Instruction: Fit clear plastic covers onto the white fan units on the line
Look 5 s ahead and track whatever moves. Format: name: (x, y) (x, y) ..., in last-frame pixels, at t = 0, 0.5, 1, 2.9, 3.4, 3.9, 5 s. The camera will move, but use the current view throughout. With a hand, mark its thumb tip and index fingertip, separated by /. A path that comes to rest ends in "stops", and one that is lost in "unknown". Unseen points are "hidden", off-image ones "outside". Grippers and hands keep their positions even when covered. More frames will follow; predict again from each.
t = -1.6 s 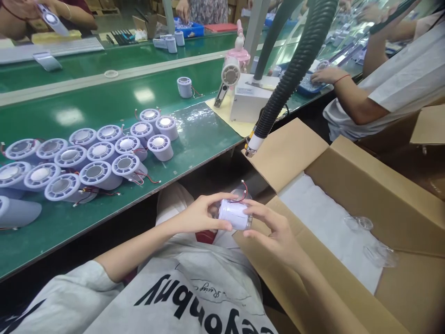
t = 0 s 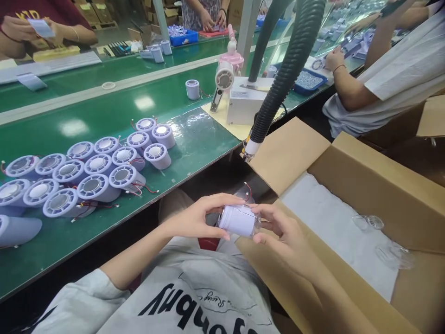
white fan unit: (237, 220) (237, 226) (236, 228) hidden (156, 91) stops
white fan unit: (145, 126) (145, 126) (145, 126) (145, 126) (155, 131) (168, 138) (229, 221)
clear plastic cover: (247, 222) (245, 228) (244, 231) hidden (160, 94) stops
clear plastic cover: (368, 224) (368, 224) (368, 224) hidden hidden (274, 207) (242, 221)
left hand: (231, 243)/(247, 203) (230, 250)/(246, 207) (228, 252)/(243, 210) unknown
right hand: (252, 232)/(249, 213) (257, 217)/(248, 216) (252, 207)/(237, 229) unknown

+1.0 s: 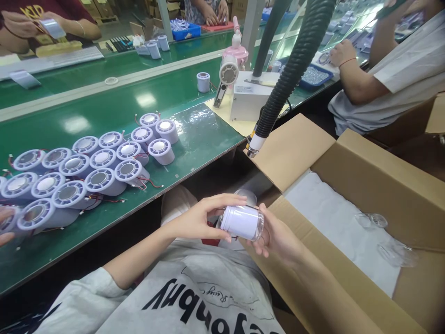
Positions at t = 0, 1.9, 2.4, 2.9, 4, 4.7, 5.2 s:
white fan unit: (240, 222) hidden (160, 85) stops
white fan unit: (149, 122) (149, 122) (158, 126) (172, 132) (232, 216) (236, 226) (235, 229)
clear plastic cover: (249, 224) hidden (165, 88) stops
clear plastic cover: (371, 221) hidden hidden (278, 204) (244, 218) (247, 227) (244, 229)

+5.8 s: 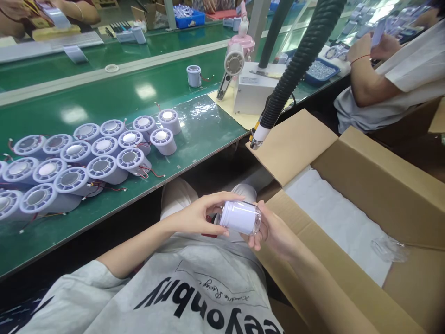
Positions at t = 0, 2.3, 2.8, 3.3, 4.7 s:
white fan unit: (238, 217) hidden (150, 68) stops
white fan unit: (169, 121) (169, 121) (176, 112) (215, 195) (238, 212)
clear plastic cover: (247, 219) hidden (152, 72) stops
clear plastic cover: (388, 249) hidden hidden hidden (248, 214)

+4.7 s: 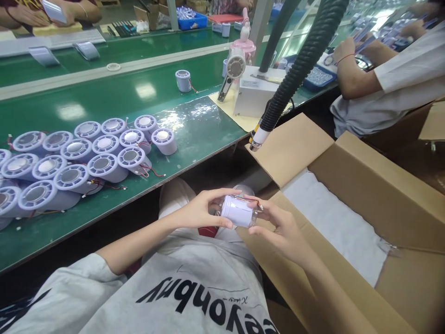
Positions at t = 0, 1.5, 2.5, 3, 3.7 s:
white fan unit: (237, 212) (238, 218) (237, 214) (239, 224) (241, 232)
clear plastic cover: (247, 213) (247, 219) (243, 215) (242, 224) (247, 229)
left hand: (235, 230)/(245, 194) (231, 240)/(247, 200) (235, 228)/(242, 196) (231, 243)/(245, 197) (229, 258)/(247, 206)
right hand: (247, 227)/(246, 202) (256, 201)/(244, 219) (250, 225)/(251, 204) (245, 239)/(244, 208) (250, 248)/(266, 215)

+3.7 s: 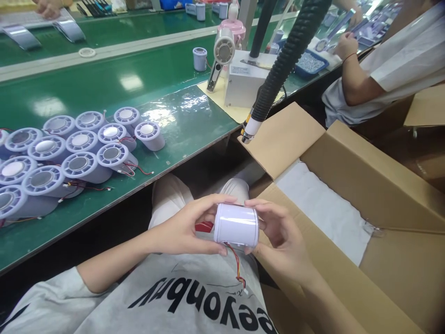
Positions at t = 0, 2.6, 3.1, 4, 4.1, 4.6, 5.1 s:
white fan unit: hidden (202, 197) (230, 203) (230, 215) (230, 212) (228, 217) (229, 221)
clear plastic cover: (371, 229) (355, 224) (338, 211) (240, 214) (239, 212) (237, 218) (238, 221)
left hand: (222, 256)/(239, 202) (201, 189)/(204, 189) (234, 190)/(236, 193) (229, 234)/(238, 200) (230, 233)/(236, 196) (226, 242)/(237, 197) (223, 247)/(238, 199)
right hand: (243, 244)/(259, 210) (357, 212)/(365, 211) (341, 208)/(332, 202) (247, 204)/(246, 214) (244, 216)/(243, 196) (239, 236)/(239, 209) (240, 236)/(239, 207)

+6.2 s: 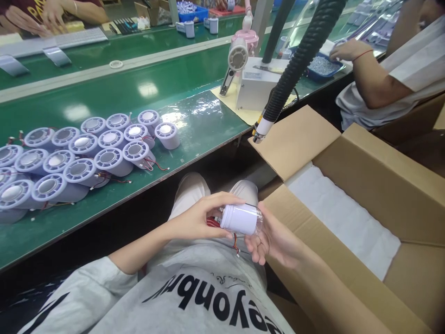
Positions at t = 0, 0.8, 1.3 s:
right hand: (255, 199)/(233, 231) (249, 239)/(244, 207) (260, 250)/(251, 204)

